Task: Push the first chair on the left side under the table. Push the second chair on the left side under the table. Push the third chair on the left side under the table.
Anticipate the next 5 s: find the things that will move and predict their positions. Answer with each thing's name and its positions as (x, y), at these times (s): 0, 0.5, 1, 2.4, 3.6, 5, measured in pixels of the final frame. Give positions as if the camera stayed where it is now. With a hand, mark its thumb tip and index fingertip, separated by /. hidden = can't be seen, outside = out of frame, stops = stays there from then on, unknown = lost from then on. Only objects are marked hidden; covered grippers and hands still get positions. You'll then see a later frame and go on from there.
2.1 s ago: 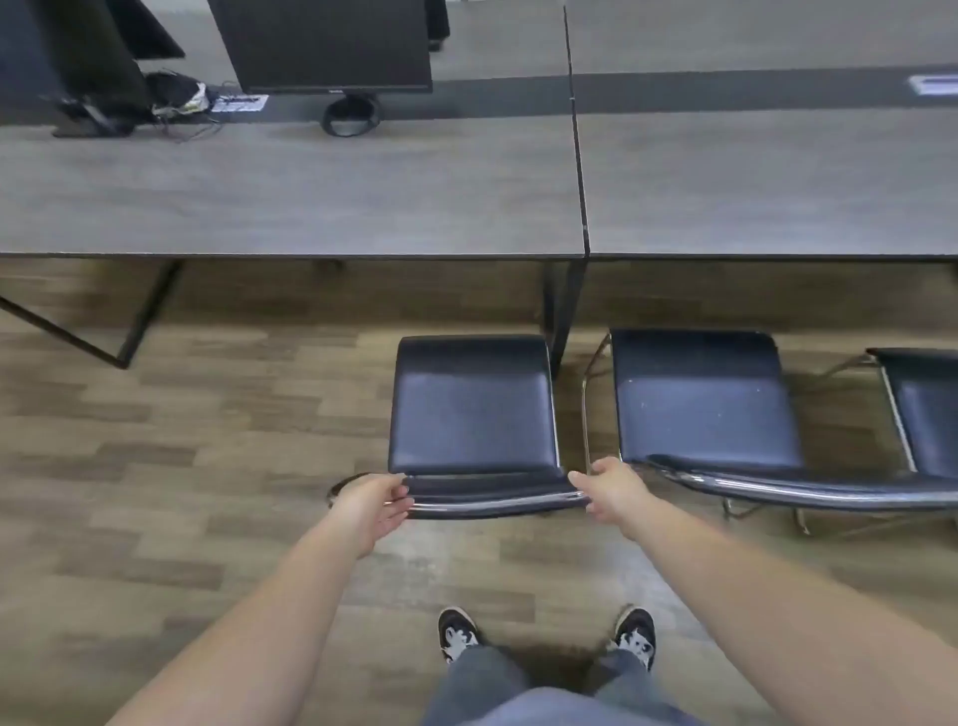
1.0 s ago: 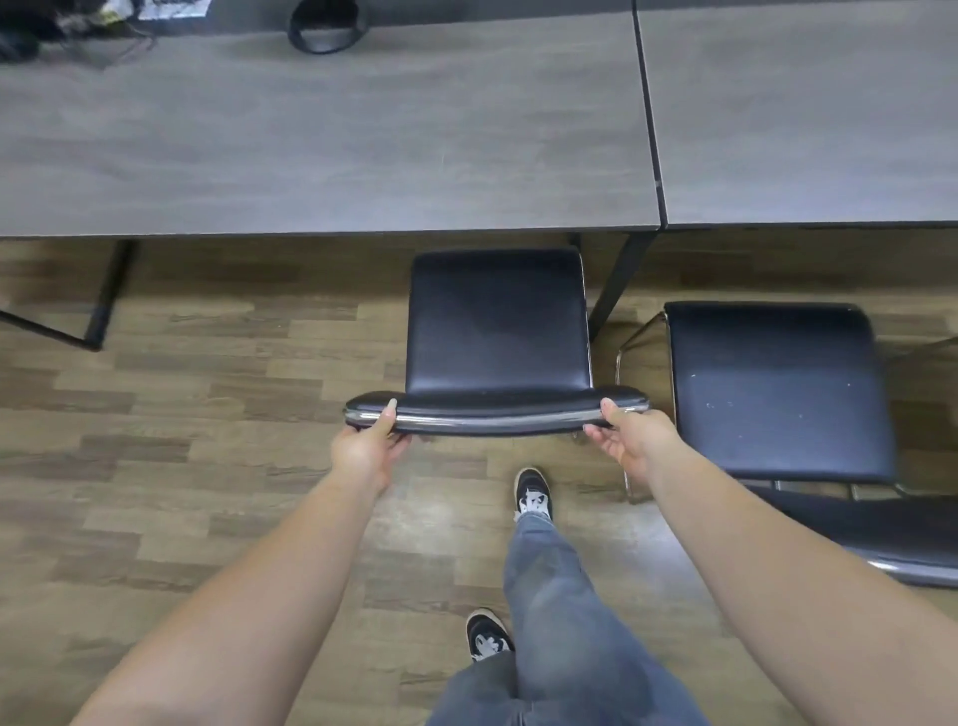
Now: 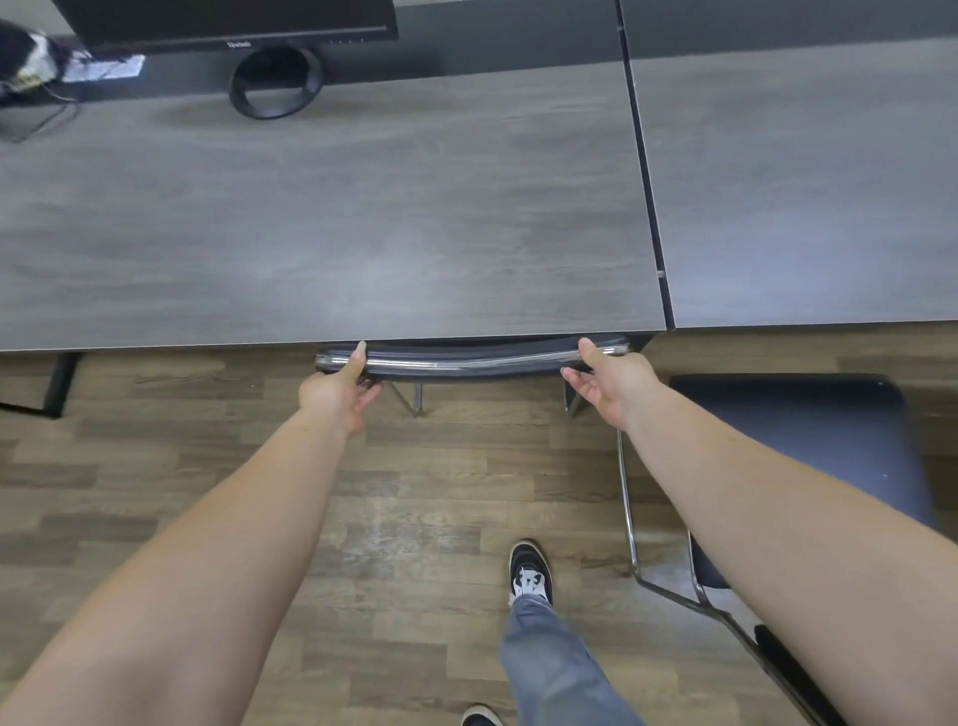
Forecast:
black chair with chrome frame: (808, 457) (808, 457) (808, 457) (799, 505) (764, 355) (816, 349)
left hand: (367, 347)/(359, 361) (481, 499)/(444, 470) outside outside (798, 338)/(774, 349) outside
right hand: (575, 342)/(583, 352) (700, 484)/(699, 481) outside outside outside outside

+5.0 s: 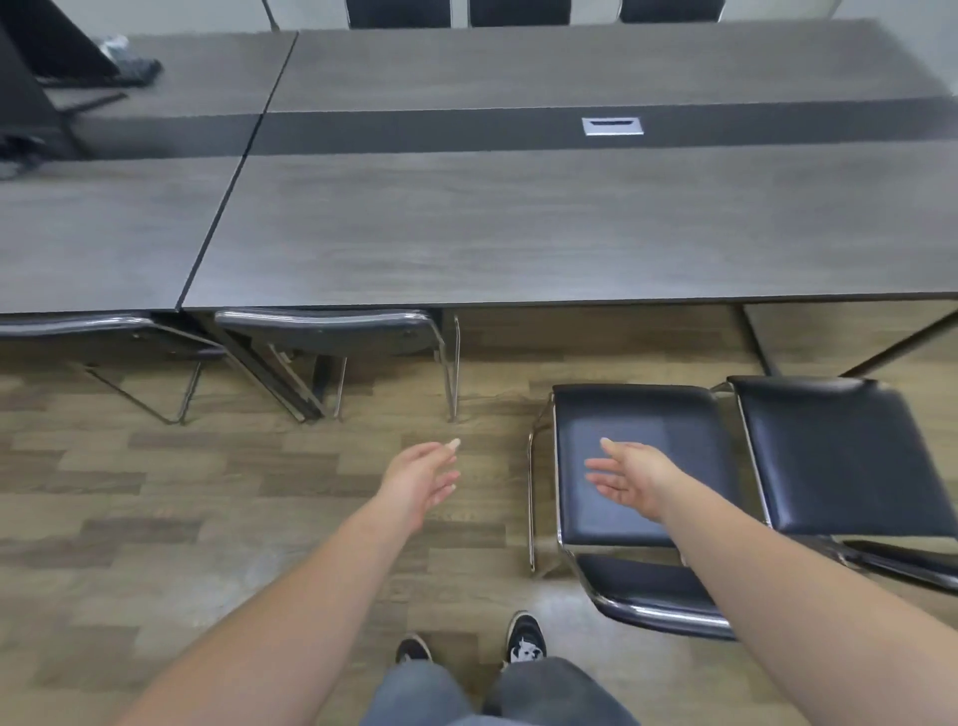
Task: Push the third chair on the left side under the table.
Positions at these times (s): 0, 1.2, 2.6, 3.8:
black chair with chrome frame: (647, 486) (657, 491) (598, 357) (605, 323)
left hand: (458, 443)/(447, 447) (677, 618)/(651, 620) (542, 354)/(536, 362) (614, 323)/(602, 340)
right hand: (603, 441)/(603, 449) (919, 623)/(893, 638) (712, 353)/(706, 357) (750, 314)/(742, 335)

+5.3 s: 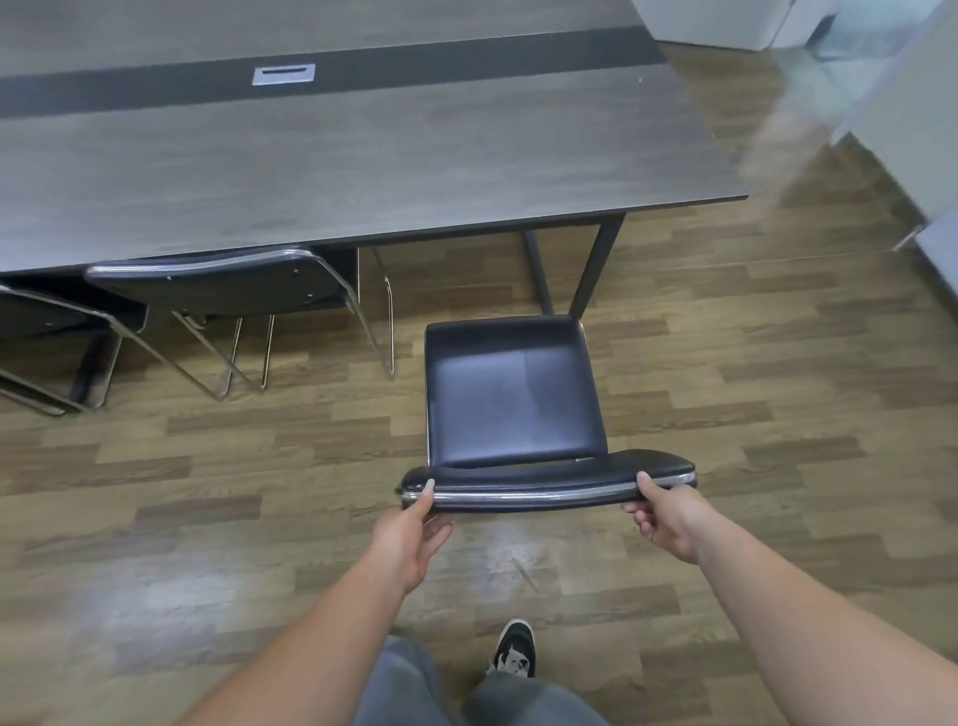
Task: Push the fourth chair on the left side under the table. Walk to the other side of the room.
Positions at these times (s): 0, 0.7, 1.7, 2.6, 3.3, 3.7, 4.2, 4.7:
black chair with chrome frame: (516, 416) (479, 311) (471, 243) (504, 230) stops
left hand: (437, 488)/(438, 494) (398, 354)/(401, 366) (392, 223)/(390, 240) (518, 124)/(518, 128) outside outside outside outside
right hand: (637, 476)/(630, 495) (576, 344)/(569, 358) (538, 221)/(535, 234) (649, 141)/(640, 154) outside outside outside outside

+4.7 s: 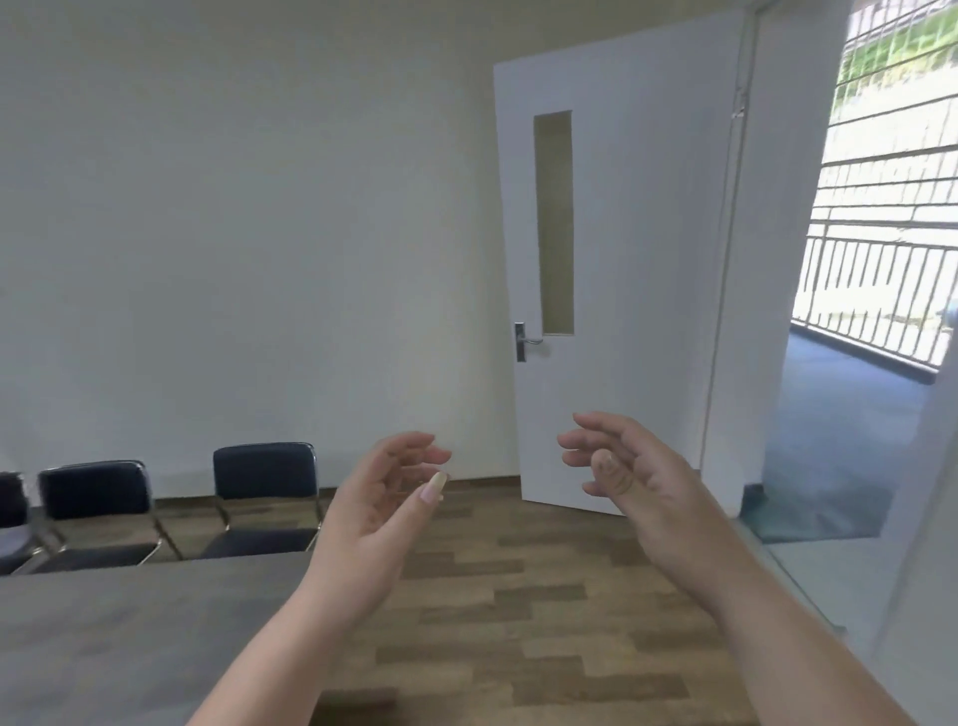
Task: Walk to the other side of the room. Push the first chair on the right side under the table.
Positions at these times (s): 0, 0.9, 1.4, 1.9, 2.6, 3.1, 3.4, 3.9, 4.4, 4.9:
black chair with chrome frame: (265, 501) (265, 501) (265, 501) (265, 501) (265, 501) (265, 501) (265, 501) (248, 498) (248, 502) (243, 508)
left hand: (435, 482)/(437, 442) (379, 326)/(375, 320) (360, 321)/(355, 321) (291, 341)/(289, 338) (213, 356)/(207, 358) (218, 383)/(212, 389) (236, 419)/(236, 420) (291, 443)/(295, 439) (292, 448)/(301, 455) (290, 455)/(295, 460)
right hand: (598, 447)/(571, 417) (416, 306)/(410, 310) (382, 304)/(374, 307) (301, 321)/(294, 323) (213, 353)/(206, 355) (209, 396)/(202, 401) (223, 423)/(221, 431) (228, 447)/(234, 439) (234, 446)/(239, 448) (229, 459)/(233, 466)

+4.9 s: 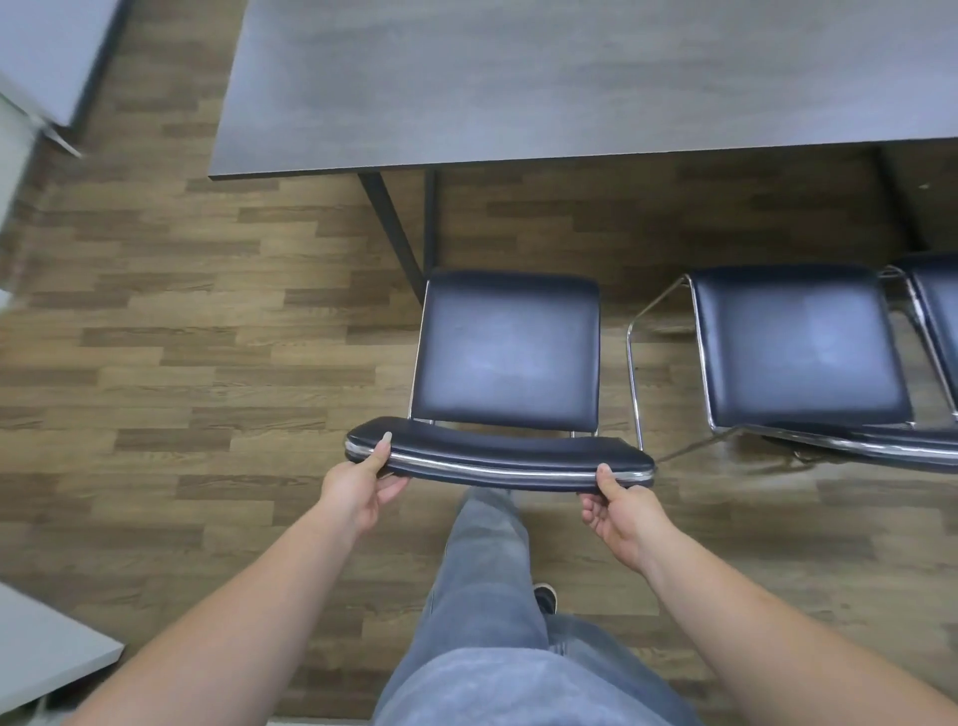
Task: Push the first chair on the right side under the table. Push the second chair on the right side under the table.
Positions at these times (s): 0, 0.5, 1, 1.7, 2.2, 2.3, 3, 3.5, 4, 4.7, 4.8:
black chair with chrome frame: (506, 377) (508, 260) (511, 211) (495, 203) stops
black chair with chrome frame: (804, 362) (804, 362) (804, 362) (804, 362) (804, 362) (804, 362) (804, 362) (826, 371) (821, 366) (831, 330) (827, 315)
left hand: (395, 440)/(393, 449) (424, 274)/(418, 289) (432, 166)/(426, 186) (461, 164)/(454, 207) (618, 223)/(602, 238) (658, 217)/(644, 229) (872, 350)/(846, 357) outside/(943, 448) outside/(926, 462) (913, 378)/(882, 392) (903, 354)/(874, 371)
right hand: (594, 468)/(594, 483) (598, 277)/(592, 287) (589, 167)/(585, 181) (626, 183)/(620, 210) (816, 230)/(795, 252) (842, 214)/(817, 232) outside outside outside outside outside

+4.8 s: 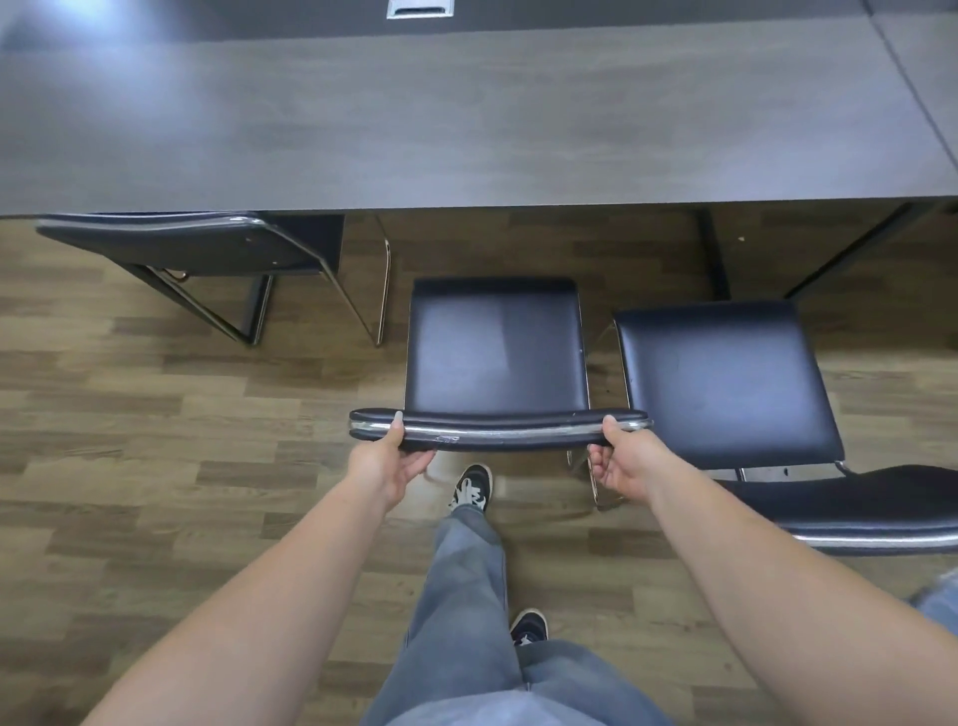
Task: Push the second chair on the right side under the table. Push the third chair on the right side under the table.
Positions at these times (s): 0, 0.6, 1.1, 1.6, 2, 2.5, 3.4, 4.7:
black chair with chrome frame: (497, 367) (484, 274) (489, 247) stops
black chair with chrome frame: (737, 412) (737, 412) (737, 412) (737, 412) (737, 412) (737, 412) (706, 417) (684, 322)
left hand: (407, 416)/(412, 429) (401, 258)/(402, 272) (412, 207)/(413, 230) (407, 200)/(411, 244) (480, 256)/(475, 270) (678, 385)/(655, 393) (810, 521)/(815, 565) (726, 324)/(712, 339)
right hand: (602, 419)/(592, 434) (565, 265)/(558, 275) (566, 208)/(561, 221) (575, 214)/(568, 244) (644, 264)/(635, 283) (813, 348)/(791, 361) outside (928, 324)/(910, 340)

